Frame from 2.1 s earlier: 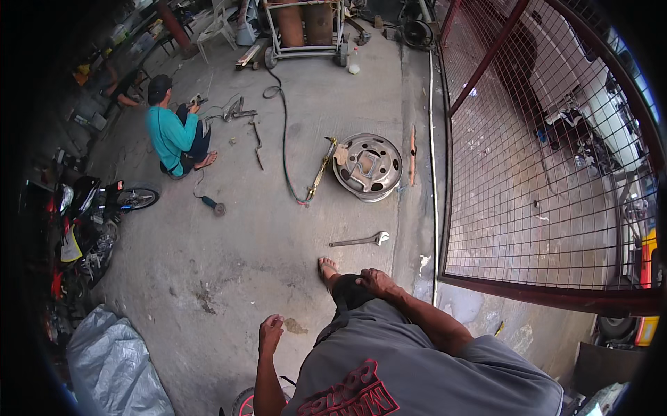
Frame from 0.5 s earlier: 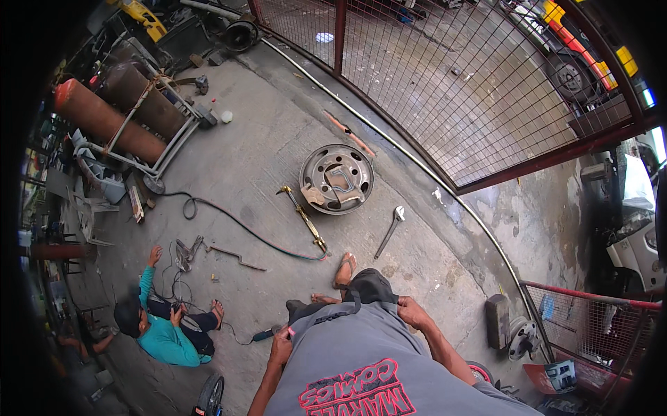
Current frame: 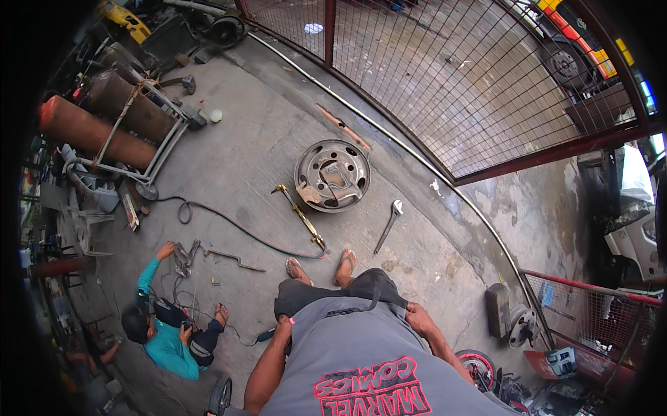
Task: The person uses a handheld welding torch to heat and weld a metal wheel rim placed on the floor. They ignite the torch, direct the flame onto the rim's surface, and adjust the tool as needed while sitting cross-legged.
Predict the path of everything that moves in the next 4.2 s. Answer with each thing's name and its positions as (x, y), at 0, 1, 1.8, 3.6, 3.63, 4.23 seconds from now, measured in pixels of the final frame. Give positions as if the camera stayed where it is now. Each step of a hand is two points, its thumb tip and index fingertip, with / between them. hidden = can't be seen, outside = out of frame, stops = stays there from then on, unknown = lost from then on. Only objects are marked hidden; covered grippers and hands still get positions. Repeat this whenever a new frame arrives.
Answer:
brass gas cutting torch: (301, 216) (301, 216) (299, 215) (364, 183) (367, 182) (403, 188)
small black lighter: hidden (221, 280) (288, 203) (303, 193) (313, 199) (359, 224)
left hand: (290, 314)/(289, 310) (222, 287)/(219, 281) (286, 198)/(291, 201) (310, 190)/(313, 193) (319, 197)/(323, 199) (370, 225)/(372, 223)
right hand: (397, 310)/(390, 310) (351, 345)/(352, 344) (312, 238)/(317, 235) (378, 202)/(350, 193) (380, 201)/(351, 193) (410, 201)/(387, 200)

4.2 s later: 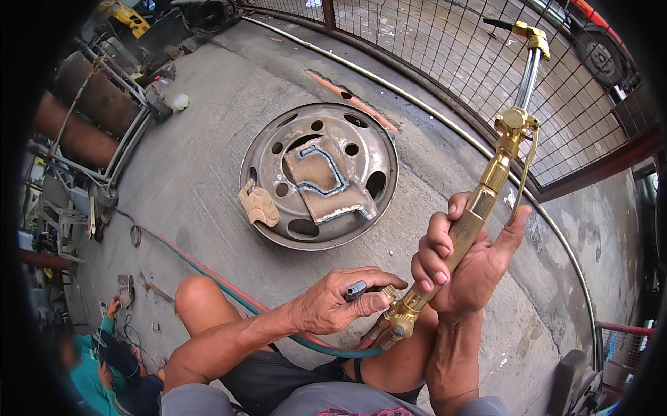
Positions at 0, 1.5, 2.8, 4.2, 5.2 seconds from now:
brass gas cutting torch: (494, 177) (385, 185) (335, 186) (322, 189) (430, 169)
small black lighter: (354, 291) (273, 108) (274, 104) (263, 100) (367, 286)
left hand: (391, 300)/(400, 288) (269, 120)/(272, 116) (287, 106)/(281, 119) (268, 91)/(275, 114) (375, 296)/(383, 297)
right hand: (530, 214)/(457, 210) (419, 226)/(352, 255) (366, 219)/(321, 258) (353, 217)/(311, 260) (484, 219)/(412, 233)

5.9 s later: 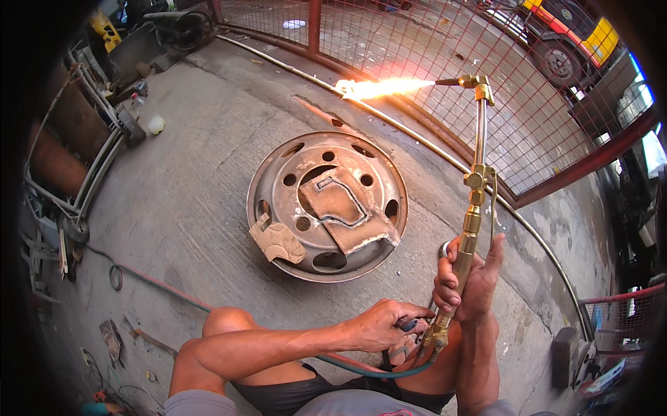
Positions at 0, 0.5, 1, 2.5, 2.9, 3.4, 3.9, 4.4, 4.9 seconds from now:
brass gas cutting torch: (475, 203) (465, 208) (463, 210) (412, 224) (407, 228) (457, 213) (461, 205) (459, 205) (428, 219)
small black lighter: (406, 324) (397, 329) (395, 332) (419, 205) (400, 224) (425, 372) (426, 370) (434, 361) (429, 232)
left hand: (427, 328)/(433, 316) (421, 331)/(430, 318) (420, 333)/(430, 320) (414, 188)/(391, 206) (417, 203)/(386, 195) (436, 347)/(412, 337) (438, 347)/(413, 335) (421, 341)/(406, 338) (438, 219)/(398, 215)
right hand: (506, 236)/(455, 257) (498, 234)/(447, 257) (497, 235)/(445, 259) (450, 237)/(406, 273) (445, 232)/(398, 272) (489, 235)/(438, 258) (495, 234)/(441, 258) (494, 233)/(439, 258) (467, 243)/(415, 276)

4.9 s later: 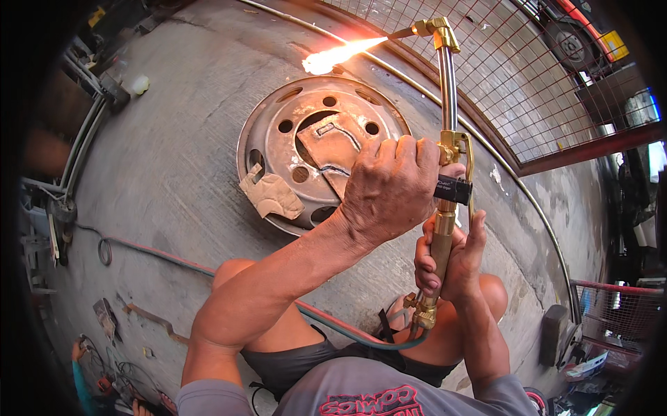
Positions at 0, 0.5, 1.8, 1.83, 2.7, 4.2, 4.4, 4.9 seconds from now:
brass gas cutting torch: (449, 175) (441, 187) (512, 156) (519, 151) (414, 183) (398, 187) stops
small black lighter: (452, 189) (452, 169) (452, 205) (457, 207) (382, 156) (365, 157) stops
left hand: (462, 176)/(418, 167) (452, 147)/(417, 159) (477, 207)/(442, 154) (480, 207)/(448, 151) (403, 153)/(397, 156) (381, 154)/(379, 166) stops
right hand: (488, 207)/(428, 238) (481, 204)/(426, 237) (554, 191)/(494, 212) (561, 188)/(500, 208) (455, 192)/(411, 234) (431, 189)/(397, 232) stops

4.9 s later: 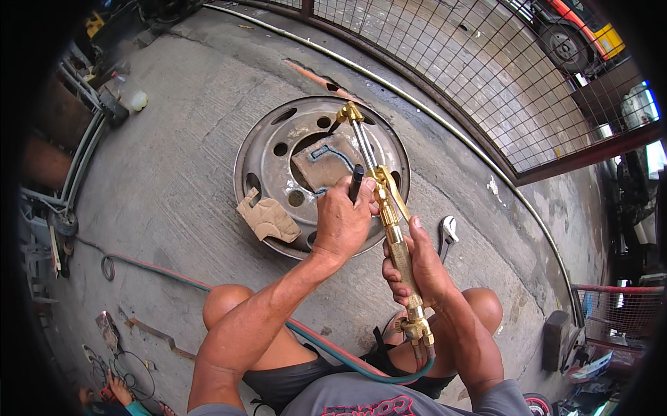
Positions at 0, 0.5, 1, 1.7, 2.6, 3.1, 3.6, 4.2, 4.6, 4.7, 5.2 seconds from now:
brass gas cutting torch: (388, 213) (394, 207) (420, 195) (398, 213) (415, 248) (423, 255) (419, 254) (415, 252) (415, 231) (425, 222) (461, 200)
small black lighter: (355, 182) (375, 200) (374, 190) (397, 219) (419, 262) (426, 269) (422, 267) (418, 266) (398, 220) (394, 195) (375, 200)
left hand: (371, 181)/(370, 189) (377, 193)/(376, 167) (407, 193)/(409, 181) (410, 229)/(408, 234) (414, 270)/(407, 254) (417, 276)/(411, 261) (417, 277)/(411, 259) (414, 273)/(408, 258) (429, 230)/(432, 230) (433, 199)/(450, 205) (405, 210)/(393, 201)
right hand: (419, 213)/(387, 255) (430, 215)/(390, 255) (465, 220)/(412, 260) (389, 298)/(382, 299) (482, 187)/(483, 162) (497, 155)/(486, 170) (554, 167)/(548, 157) (478, 215)/(483, 181) (481, 284)/(479, 247) (464, 286)/(412, 274) (500, 253)/(423, 260)

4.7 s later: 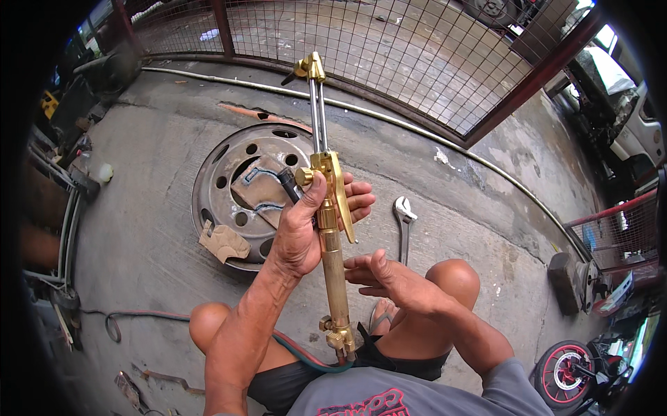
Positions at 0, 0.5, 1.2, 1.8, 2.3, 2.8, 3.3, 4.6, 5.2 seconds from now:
brass gas cutting torch: (327, 200) (345, 168) (369, 173) (360, 174) (374, 176) (380, 175) (343, 187) (344, 182) (362, 180)
small black lighter: (290, 185) (281, 196) (320, 332) (345, 189) (322, 209) (330, 316) (231, 149) (276, 198) (318, 316)
left hand: (322, 177)/(350, 178) (302, 194)/(303, 193) (351, 318)/(349, 296) (363, 168)/(333, 155) (347, 208)/(337, 206) (361, 309)/(358, 311) (241, 162)/(237, 164) (311, 181)/(306, 205) (347, 310)/(356, 299)
right hand: (383, 246)/(348, 254) (401, 201)/(337, 233) (417, 194)/(352, 225) (405, 197)/(346, 232) (416, 198)/(359, 232) (422, 199)/(362, 233) (396, 209)/(340, 251) (389, 204)/(336, 243) (406, 200)/(351, 235)

